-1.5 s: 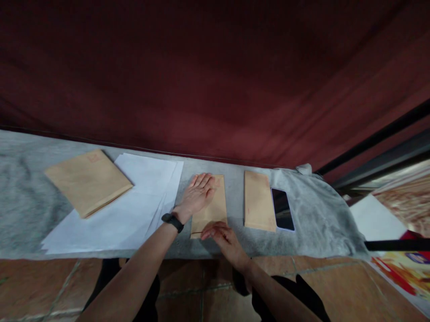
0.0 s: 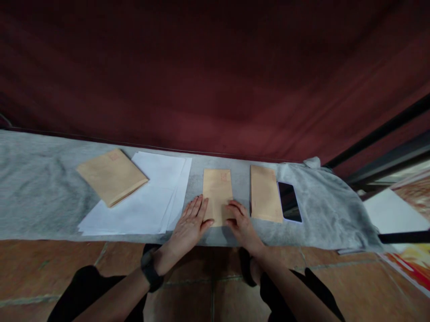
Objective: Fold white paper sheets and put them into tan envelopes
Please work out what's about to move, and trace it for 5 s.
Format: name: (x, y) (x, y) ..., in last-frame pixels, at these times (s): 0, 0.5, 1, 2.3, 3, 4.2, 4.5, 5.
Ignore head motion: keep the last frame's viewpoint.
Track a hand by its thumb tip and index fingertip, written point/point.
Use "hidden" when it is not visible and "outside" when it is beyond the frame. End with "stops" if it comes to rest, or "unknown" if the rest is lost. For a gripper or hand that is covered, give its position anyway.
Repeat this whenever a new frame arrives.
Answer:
tan envelope: (218, 197) (217, 197) (235, 184) (226, 195) (224, 196) (266, 192) stops
left hand: (211, 222)/(208, 202) (209, 221)/(208, 198) (214, 202)/(220, 197) (220, 216)/(216, 204) (220, 216)/(215, 204) (252, 210)/(250, 194) (253, 216)/(254, 199) (256, 218)/(258, 212)
right hand: (230, 221)/(225, 208) (225, 224)/(214, 212) (239, 205)/(234, 195) (229, 206)/(226, 196) (223, 193)/(225, 181) (255, 194)/(251, 186) (256, 194)/(251, 184) (261, 187)/(255, 182)

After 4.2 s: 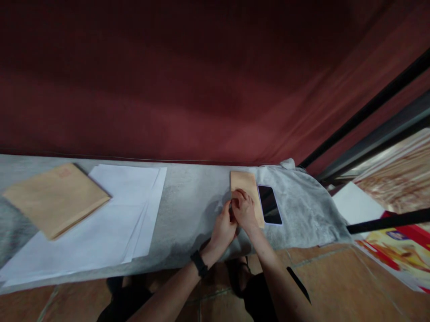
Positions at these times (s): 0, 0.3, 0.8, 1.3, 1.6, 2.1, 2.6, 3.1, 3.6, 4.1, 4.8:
left hand: (234, 218)/(232, 202) (235, 225)/(235, 206) (238, 227)/(240, 220) (236, 226)/(239, 214) (236, 227)/(239, 219) (235, 228)/(240, 213) (236, 228)/(238, 213) (236, 228)/(238, 215) (207, 214)/(210, 207) (143, 221)/(133, 208) (135, 221)/(139, 218)
right hand: (236, 201)/(232, 193) (237, 201)/(232, 191) (241, 194)/(236, 188) (244, 192)/(241, 187) (250, 191)/(245, 188) (244, 172)/(240, 171) (242, 177)/(239, 176) (236, 179)/(233, 175) (223, 198)/(218, 190) (200, 222)/(192, 215) (187, 225)/(174, 221)

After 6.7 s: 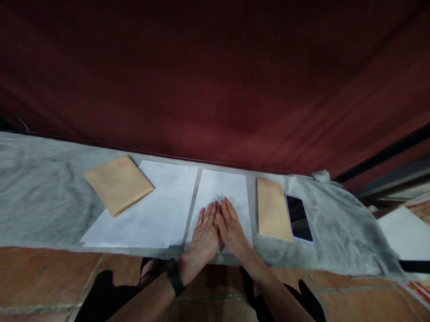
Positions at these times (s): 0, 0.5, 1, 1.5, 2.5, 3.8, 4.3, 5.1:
left hand: (217, 225)/(220, 208) (215, 224)/(208, 206) (219, 210)/(218, 194) (218, 191)/(219, 179) (214, 231)/(218, 210) (206, 255)/(220, 234) (195, 246)/(213, 230) (185, 237)/(209, 223)
right hand: (220, 216)/(223, 199) (226, 219)/(235, 204) (230, 206)/(231, 194) (223, 188)/(224, 180) (218, 232)/(224, 210) (231, 236)/(228, 218) (237, 235)/(230, 219) (245, 227)/(236, 217)

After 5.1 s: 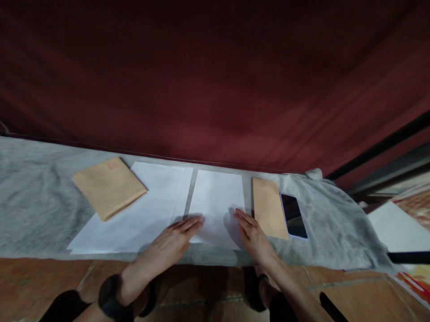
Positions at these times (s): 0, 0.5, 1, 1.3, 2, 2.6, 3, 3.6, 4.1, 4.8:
left hand: (180, 239)/(205, 224) (192, 213)/(189, 219) (197, 216)/(195, 205) (195, 216)/(194, 202) (194, 217)/(197, 205) (194, 217)/(197, 206) (225, 219)/(220, 203) (216, 210)/(213, 196) (215, 208)/(215, 194) (222, 213)/(215, 195)
right hand: (241, 227)/(232, 217) (249, 220)/(244, 216) (246, 220)/(245, 226) (246, 225)/(249, 208) (224, 221)/(224, 204) (220, 219)/(223, 204) (225, 215)/(224, 202) (228, 210)/(233, 198) (224, 208)/(230, 195) (228, 209)/(235, 195)

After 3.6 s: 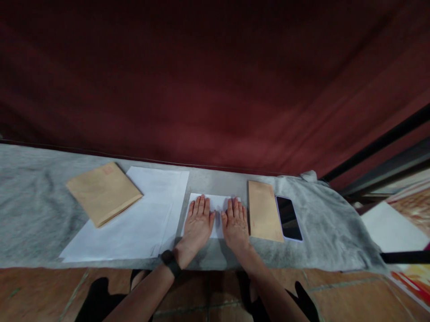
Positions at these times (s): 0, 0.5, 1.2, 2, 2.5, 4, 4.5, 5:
left hand: (212, 214)/(209, 199) (211, 211)/(211, 198) (218, 217)/(211, 199) (213, 215)/(211, 200) (205, 214)/(199, 199) (201, 210)/(196, 195) (205, 234)/(210, 215) (203, 232)/(199, 211)
right hand: (224, 214)/(229, 201) (220, 212)/(226, 199) (224, 213)/(231, 199) (219, 223)/(221, 207) (225, 223)/(231, 207) (225, 212)/(234, 198) (212, 236)/(217, 217) (219, 235)/(228, 215)

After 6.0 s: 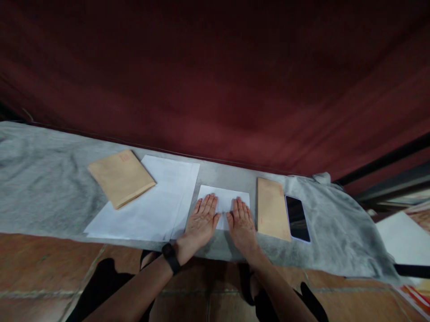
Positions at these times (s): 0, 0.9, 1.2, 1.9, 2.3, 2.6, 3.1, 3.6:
white paper sheet: (222, 208) (224, 208) (224, 209) (223, 209) (223, 208) (222, 209) (219, 217) (216, 198)
left hand: (217, 215)/(216, 200) (222, 207)/(219, 192) (215, 201)/(213, 188) (215, 195)/(216, 187) (220, 205)/(221, 192) (212, 196)/(214, 187) (207, 198)/(208, 199) unknown
right hand: (230, 216)/(235, 202) (228, 208)/(235, 194) (230, 208)/(237, 194) (230, 208)/(237, 194) (228, 210)/(230, 196) (231, 210)/(238, 196) (233, 213)/(235, 199) (238, 221)/(228, 202)

